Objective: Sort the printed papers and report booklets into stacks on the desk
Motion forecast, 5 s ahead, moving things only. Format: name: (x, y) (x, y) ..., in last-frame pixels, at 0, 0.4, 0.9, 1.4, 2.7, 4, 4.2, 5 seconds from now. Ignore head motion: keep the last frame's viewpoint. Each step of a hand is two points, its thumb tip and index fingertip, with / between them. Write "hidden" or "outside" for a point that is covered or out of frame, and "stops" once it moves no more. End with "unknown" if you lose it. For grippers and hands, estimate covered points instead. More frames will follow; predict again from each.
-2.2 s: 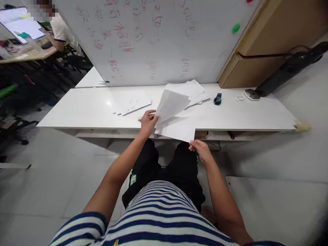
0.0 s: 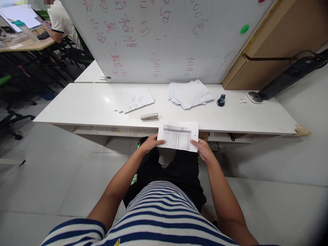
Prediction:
printed sheets with gray table: (178, 136) (190, 110) (182, 114) (183, 115) (173, 131) (173, 131) (174, 130) (184, 136)
left hand: (166, 141)/(166, 138) (173, 120)/(171, 115) (170, 114)/(171, 115) (169, 117)/(170, 117) (158, 109)/(158, 108) (158, 111)/(160, 109) stops
right hand: (191, 140)/(189, 139) (197, 119)/(198, 116) (189, 116)/(188, 115) (191, 124)/(190, 123) (182, 134)/(183, 135) (182, 134)/(183, 136) (183, 134)/(183, 135) (195, 139)/(194, 139)

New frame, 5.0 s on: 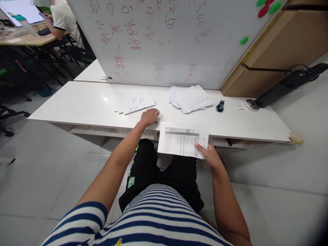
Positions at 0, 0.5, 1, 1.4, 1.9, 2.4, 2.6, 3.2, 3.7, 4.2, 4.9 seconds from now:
printed sheets with gray table: (183, 140) (186, 139) (186, 126) (152, 99) (137, 103) stops
mostly blank white sheets: (190, 98) (190, 98) (190, 98) (190, 98) (190, 98) (188, 97) (188, 97) (189, 97) (189, 98) (189, 99) (190, 126)
right hand: (195, 144)/(193, 143) (197, 143)/(196, 142) (199, 131)/(199, 130) (160, 99)/(163, 100) (163, 103)/(165, 95) (183, 109)/(184, 106) (184, 109)/(185, 106) (186, 108)/(184, 109) (188, 109)/(190, 103) (188, 109)/(190, 103) (180, 132)/(178, 126)

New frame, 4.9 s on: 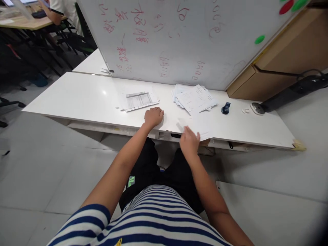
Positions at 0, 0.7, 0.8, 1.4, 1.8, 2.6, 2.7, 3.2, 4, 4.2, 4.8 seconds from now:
mostly blank white sheets: (195, 128) (186, 129) (186, 129) (185, 129) (187, 132) (190, 133) (190, 133) (191, 129) (190, 134) (191, 131) (188, 135)
left hand: (162, 111)/(161, 113) (163, 111)/(160, 113) (163, 108)/(160, 114) (194, 142)/(190, 130) (194, 147)/(192, 133) (194, 139)/(190, 138) (193, 142)/(191, 138) (180, 118)/(178, 119) (190, 141)/(192, 137) (182, 124)/(182, 122) (191, 152)/(192, 141)
right hand: (185, 133)/(183, 127) (178, 137)/(179, 130) (179, 136)/(180, 130) (202, 139)/(201, 140) (199, 144)/(199, 147) (208, 142)/(200, 142) (204, 142)/(199, 142) (200, 146)/(197, 146) (196, 146)/(195, 150) stops

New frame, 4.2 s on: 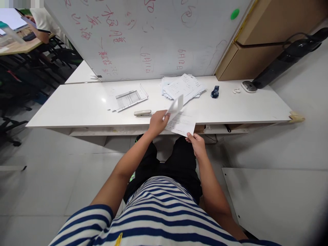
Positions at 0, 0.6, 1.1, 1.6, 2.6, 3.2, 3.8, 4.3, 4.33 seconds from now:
mostly blank white sheets: (177, 119) (176, 123) (176, 126) (176, 131) (172, 112) (178, 126) (167, 126) stops
left hand: (169, 115)/(170, 113) (182, 140)/(183, 130) (180, 141)/(182, 138) (159, 130)/(155, 127) (157, 119)/(159, 119) (147, 112)/(150, 106) (144, 118)/(151, 111) stops
right hand: (188, 133)/(188, 138) (188, 133)/(187, 138) (187, 132)/(187, 130) (188, 138)/(187, 136) (176, 118)/(177, 117) (186, 131)/(187, 130) (177, 129)/(177, 128) stops

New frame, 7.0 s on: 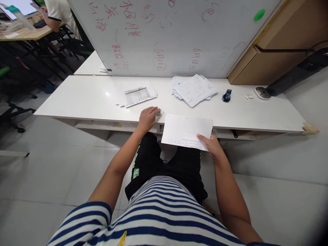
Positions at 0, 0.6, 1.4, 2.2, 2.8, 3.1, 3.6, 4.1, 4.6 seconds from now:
mostly blank white sheets: (187, 132) (147, 85) (138, 92) stops
sheets with handwritten notes: (195, 90) (195, 90) (195, 90) (192, 93) (173, 117) (177, 118) (175, 123) (178, 118) (174, 126)
beige stapler: (155, 114) (152, 111) (151, 109) (148, 107) stops
left hand: (154, 116)/(160, 110) (155, 114)/(154, 107) (153, 112)/(152, 106) (150, 110)/(147, 105) (176, 132)/(174, 121) (169, 130)/(176, 125) (177, 137)/(176, 128) (165, 118)/(163, 122) (176, 130)/(175, 127)
right hand: (196, 135)/(197, 133) (156, 86)/(157, 86) (182, 100)/(187, 96) (184, 104)/(185, 106) (187, 119)/(181, 116) (200, 124)/(196, 126) (186, 127)/(185, 131) (192, 127)/(188, 133) (186, 131)/(186, 138)

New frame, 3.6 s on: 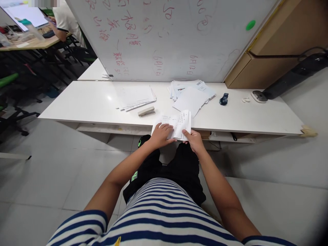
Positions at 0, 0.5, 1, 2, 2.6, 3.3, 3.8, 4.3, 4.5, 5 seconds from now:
sheets with handwritten notes: (173, 126) (176, 121) (172, 129) (173, 129) (172, 131) (171, 112) (179, 127) (168, 128) stops
left hand: (175, 140)/(174, 131) (163, 121)/(161, 125) (174, 133)/(173, 130) (157, 124)/(157, 122) (161, 132)/(160, 129) (161, 118)/(161, 118) (152, 108)/(150, 104) (149, 107)/(151, 113) (153, 105)/(154, 107) (153, 107)/(155, 109)
right hand: (183, 130)/(183, 134) (189, 130)/(186, 136) (183, 134)/(184, 141) (185, 134)/(183, 134) (184, 135)/(183, 132) (176, 120)/(176, 118) (188, 133)/(189, 131) (177, 133)/(178, 131) stops

